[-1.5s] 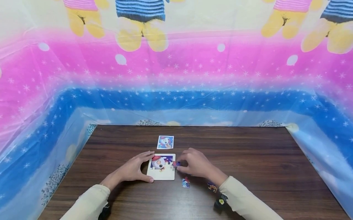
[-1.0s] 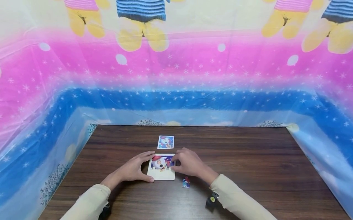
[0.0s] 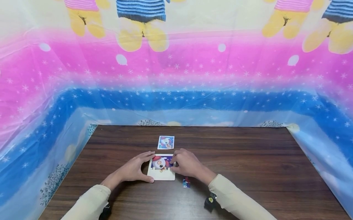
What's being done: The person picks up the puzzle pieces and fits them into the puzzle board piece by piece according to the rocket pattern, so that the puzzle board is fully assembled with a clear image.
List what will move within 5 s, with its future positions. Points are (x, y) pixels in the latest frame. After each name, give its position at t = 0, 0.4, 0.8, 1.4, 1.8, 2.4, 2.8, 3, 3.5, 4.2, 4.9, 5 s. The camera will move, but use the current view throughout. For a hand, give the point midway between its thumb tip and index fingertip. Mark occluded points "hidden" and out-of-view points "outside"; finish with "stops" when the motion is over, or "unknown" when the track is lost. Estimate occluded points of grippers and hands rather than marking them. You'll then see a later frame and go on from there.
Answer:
light blue and red puzzle piece: (186, 183) (186, 183) (186, 183) (186, 183) (186, 183) (187, 183) (186, 183) (186, 183) (175, 175) (157, 171) stops
right hand: (168, 163) (168, 164) (169, 162) (184, 172) (186, 178) (184, 181) (183, 181) (183, 181) (174, 172) (157, 169) (154, 167) (154, 168)

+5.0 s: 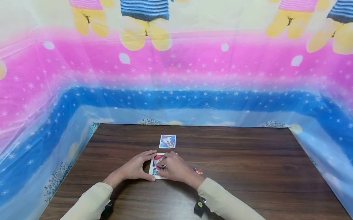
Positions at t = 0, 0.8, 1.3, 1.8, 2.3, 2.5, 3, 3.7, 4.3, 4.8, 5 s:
purple puzzle piece with orange edge: (198, 171) hidden hidden (196, 171) (196, 171) (196, 172) (196, 172) (181, 169) (166, 169) (163, 171) (163, 172)
right hand: (155, 166) (159, 164) (181, 162) (193, 166) (194, 168) (193, 169) (193, 169) (179, 167) (165, 167) (162, 169) (162, 169)

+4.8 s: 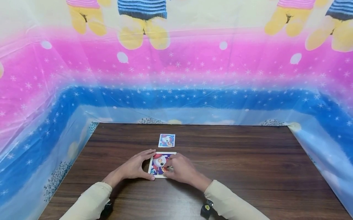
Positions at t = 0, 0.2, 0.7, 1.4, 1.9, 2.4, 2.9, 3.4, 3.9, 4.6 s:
purple puzzle piece with yellow flame pattern: (214, 186) (214, 186) (214, 186) (214, 186) (214, 186) (214, 186) (214, 184) (211, 182) (211, 182) (199, 174)
right hand: (161, 168) (161, 168) (161, 168) (170, 162) (195, 163) (207, 174) (209, 179) (208, 179) (207, 179) (196, 172)

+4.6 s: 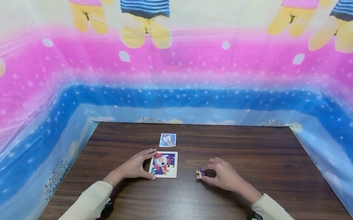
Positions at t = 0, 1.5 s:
purple puzzle piece with yellow flame pattern: (200, 174) (169, 171)
right hand: (197, 172) (169, 168)

